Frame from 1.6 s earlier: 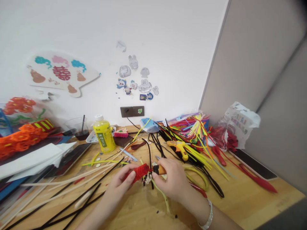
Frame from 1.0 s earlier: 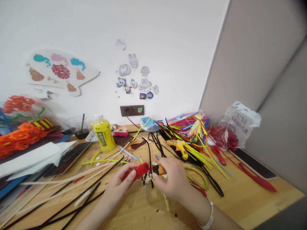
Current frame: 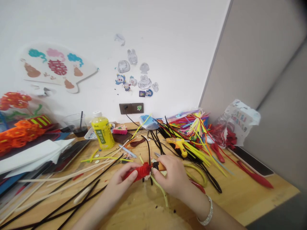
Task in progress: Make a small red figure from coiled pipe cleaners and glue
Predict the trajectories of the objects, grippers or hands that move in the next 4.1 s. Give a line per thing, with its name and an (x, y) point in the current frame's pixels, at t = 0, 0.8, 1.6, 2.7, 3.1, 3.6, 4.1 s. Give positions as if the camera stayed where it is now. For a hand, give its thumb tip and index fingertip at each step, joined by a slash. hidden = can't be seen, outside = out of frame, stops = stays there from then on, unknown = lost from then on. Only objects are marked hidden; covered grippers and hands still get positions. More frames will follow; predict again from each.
red coiled pipe cleaner body: (141, 171) (141, 171) (138, 168) (140, 169) (139, 169) (141, 182) (137, 176)
orange lighter: (160, 166) (159, 165) (157, 165) (161, 158) hidden hidden hidden
left hand: (139, 170)/(142, 170) (139, 171)/(142, 170) (137, 166)/(140, 168) (138, 175)/(139, 164) (139, 173)/(141, 166) (145, 182)/(148, 185) (137, 175)/(141, 175)
right hand: (155, 169)/(157, 169) (157, 166)/(159, 173) (156, 165)/(159, 174) (156, 160)/(160, 158) (154, 160)/(152, 162) (146, 178)/(148, 176) (152, 166)/(153, 171)

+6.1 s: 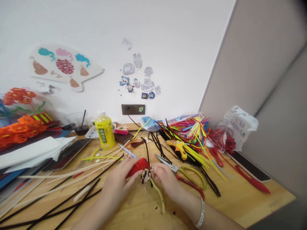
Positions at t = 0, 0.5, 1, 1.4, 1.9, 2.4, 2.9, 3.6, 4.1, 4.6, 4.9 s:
red coiled pipe cleaner body: (139, 167) (139, 167) (140, 168) (140, 169) (137, 167) (139, 168) (142, 174) (143, 175) stops
white lighter: (153, 170) (153, 168) (153, 167) (153, 167) (159, 166) (158, 180) stops
left hand: (142, 171)/(141, 161) (142, 171)/(142, 161) (143, 171)/(143, 162) (143, 173)/(145, 163) (141, 170)/(141, 162) (142, 171)/(142, 164) (148, 178)/(150, 175) (149, 179)/(152, 176) (149, 183)/(151, 173) (148, 181)/(151, 175) (149, 179)/(151, 173)
right hand: (153, 168)/(156, 177) (155, 167)/(156, 175) (154, 165)/(155, 175) (154, 166)/(154, 174) (154, 165)/(157, 173) (154, 165)/(152, 169) (152, 173)/(151, 175) (154, 172)/(153, 177) (159, 167)/(153, 165) (150, 170)/(146, 169) (151, 163)/(148, 165)

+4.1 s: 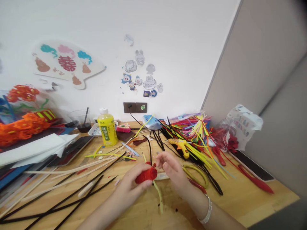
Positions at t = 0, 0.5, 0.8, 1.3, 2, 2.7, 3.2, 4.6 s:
red coiled pipe cleaner body: (147, 174) (147, 175) (147, 174) (125, 165) (134, 169) (143, 174) (144, 175) (140, 189)
pipe cleaner figure head with red hat: (149, 173) (149, 173) (149, 173) (149, 173) (156, 154) (152, 156) (154, 157) (146, 166)
left hand: (152, 180)/(154, 171) (151, 179)/(153, 173) (152, 177)/(154, 170) (130, 152)/(131, 159) (139, 157)/(140, 163) (148, 166)/(149, 162) (148, 166)/(149, 162) (140, 162)/(147, 178)
right hand: (162, 165)/(156, 162) (153, 168)/(149, 166) (154, 161)/(150, 163) (168, 151)/(166, 155) (151, 163)/(154, 152) (152, 160)/(152, 150) (154, 160)/(152, 149) (143, 172)/(141, 159)

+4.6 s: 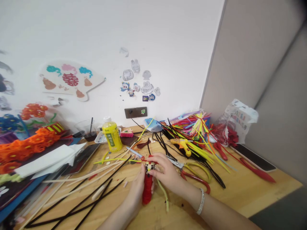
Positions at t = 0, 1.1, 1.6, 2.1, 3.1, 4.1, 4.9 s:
red coiled pipe cleaner body: (147, 188) (113, 164) (104, 164) (110, 166) (123, 171) (129, 178) (147, 175)
pipe cleaner figure head with red hat: (150, 166) (109, 150) (98, 151) (109, 157) (132, 169) stops
yellow hot glue gun: (183, 145) (183, 145) (183, 145) (179, 142) (188, 132) (183, 139) (184, 143)
left hand: (145, 163)/(152, 178) (108, 148)/(115, 152) (97, 148)/(104, 152) unknown
right hand: (148, 172)/(146, 161) (163, 156)/(162, 149) (164, 159)/(160, 154) (178, 145)/(179, 143) (185, 136)/(192, 129) (181, 143)/(188, 136) (155, 171)/(152, 171)

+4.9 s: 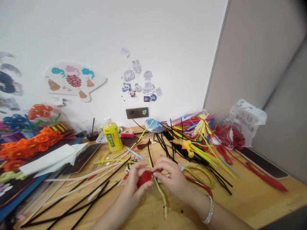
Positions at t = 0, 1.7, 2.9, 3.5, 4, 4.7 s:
red coiled pipe cleaner body: (145, 178) (145, 143) (152, 147) (155, 148) (155, 148) (157, 149)
red-handled scissors: (185, 174) (166, 163) (170, 164) stops
left hand: (151, 179)/(146, 166) (151, 148)/(151, 145) (156, 148)/(156, 148) (159, 150)/(160, 150) (158, 149)/(157, 154) (160, 150)/(161, 154)
right hand: (153, 174)/(150, 174) (163, 181)/(158, 160) (162, 172)/(160, 158) (163, 170)/(163, 165) (162, 171)/(159, 161) (167, 167)/(162, 162)

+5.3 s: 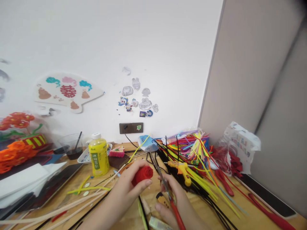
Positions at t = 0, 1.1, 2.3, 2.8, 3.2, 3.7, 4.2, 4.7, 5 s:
red coiled pipe cleaner body: (143, 174) (145, 180) (148, 183) (150, 183) (145, 182) (98, 211) (83, 210) (111, 222) (123, 225)
pipe cleaner figure head with red hat: hidden hidden hidden (113, 203) (113, 203) (113, 203) (123, 197) (133, 190) (132, 204)
red-handled scissors: (169, 194) (166, 194) (167, 196) (174, 190) (181, 198) (187, 206) (183, 212) hidden hidden
left hand: (149, 178)/(151, 169) (149, 181)/(152, 174) (152, 183)/(156, 180) (156, 184)/(157, 181) (148, 174)/(147, 186) (109, 184)/(109, 202) (92, 186)/(96, 200) (119, 206)/(123, 208) (132, 221)/(136, 212)
right hand: (159, 205)/(160, 178) (158, 203)/(160, 186) (166, 199)/(160, 190) (167, 190)/(165, 178) unknown

